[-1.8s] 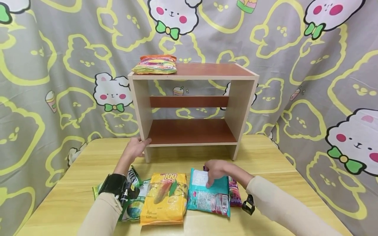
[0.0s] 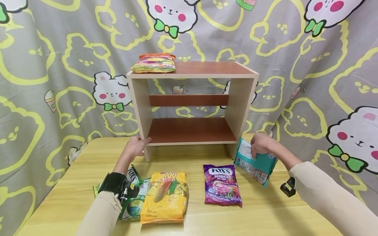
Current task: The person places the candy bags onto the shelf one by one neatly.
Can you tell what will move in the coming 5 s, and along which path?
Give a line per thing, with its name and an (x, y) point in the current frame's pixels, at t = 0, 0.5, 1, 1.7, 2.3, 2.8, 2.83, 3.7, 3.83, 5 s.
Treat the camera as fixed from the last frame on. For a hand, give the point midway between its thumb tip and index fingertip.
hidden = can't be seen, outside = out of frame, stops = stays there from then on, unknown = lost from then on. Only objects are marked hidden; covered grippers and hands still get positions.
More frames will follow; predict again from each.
teal Fox's candy bag: (255, 161) (259, 163) (253, 173) (251, 177) (250, 177) (250, 178) (250, 178) (251, 177) (252, 177) (251, 171)
right hand: (256, 156) (260, 158) (248, 173) (247, 169) (257, 173) (256, 172) (256, 172) (258, 172) (258, 171) (252, 158)

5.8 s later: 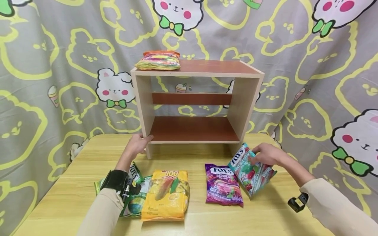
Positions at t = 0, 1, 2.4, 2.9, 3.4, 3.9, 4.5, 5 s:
teal Fox's candy bag: (252, 170) (232, 146) (212, 67) (208, 65) (209, 64) (208, 64) (206, 64) (204, 64)
right hand: (251, 162) (234, 135) (228, 52) (221, 52) (225, 65) (221, 64) (206, 74) (204, 79)

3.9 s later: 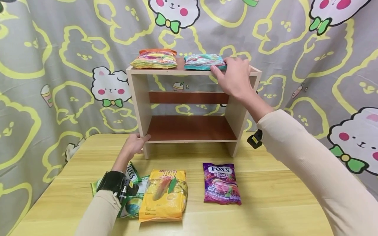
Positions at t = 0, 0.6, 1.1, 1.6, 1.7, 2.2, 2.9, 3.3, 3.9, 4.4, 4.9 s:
right hand: (218, 62) (203, 73) (201, 77) (199, 76) (198, 76) (199, 76) (201, 76) (206, 76) (220, 122) (229, 159) (232, 177)

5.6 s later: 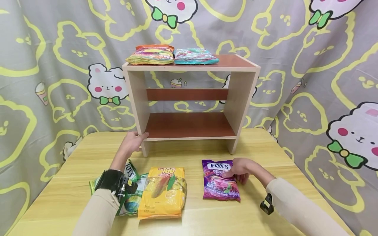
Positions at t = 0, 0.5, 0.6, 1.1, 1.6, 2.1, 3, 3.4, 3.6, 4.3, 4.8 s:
purple Fox's berries candy bag: (220, 180) (221, 179) (221, 178) (223, 175) (223, 173) (222, 171) (220, 170) (220, 170) (220, 168) (222, 155) (227, 140)
right hand: (229, 177) (230, 177) (229, 177) (228, 173) (226, 170) (227, 166) (225, 164) (224, 161) (223, 160) (225, 146) (229, 129)

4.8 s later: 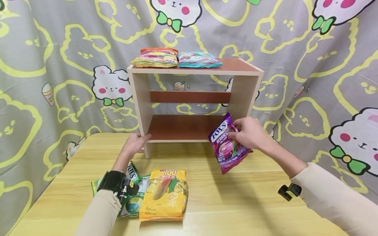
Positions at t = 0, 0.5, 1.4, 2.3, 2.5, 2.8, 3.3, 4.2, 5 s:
purple Fox's berries candy bag: (230, 143) (234, 125) (258, 76) (253, 69) (252, 68) (250, 66) (247, 65) (243, 64) (241, 64)
right hand: (231, 132) (233, 112) (266, 53) unknown

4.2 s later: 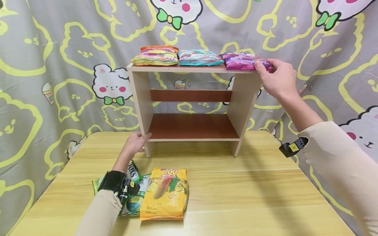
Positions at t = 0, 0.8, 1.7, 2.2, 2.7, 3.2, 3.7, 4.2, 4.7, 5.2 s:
purple Fox's berries candy bag: (245, 62) (242, 61) (239, 61) stops
right hand: (264, 57) (255, 60) (244, 69) (241, 68) (240, 69) (239, 70) (239, 70) (241, 71) (248, 71) (264, 75)

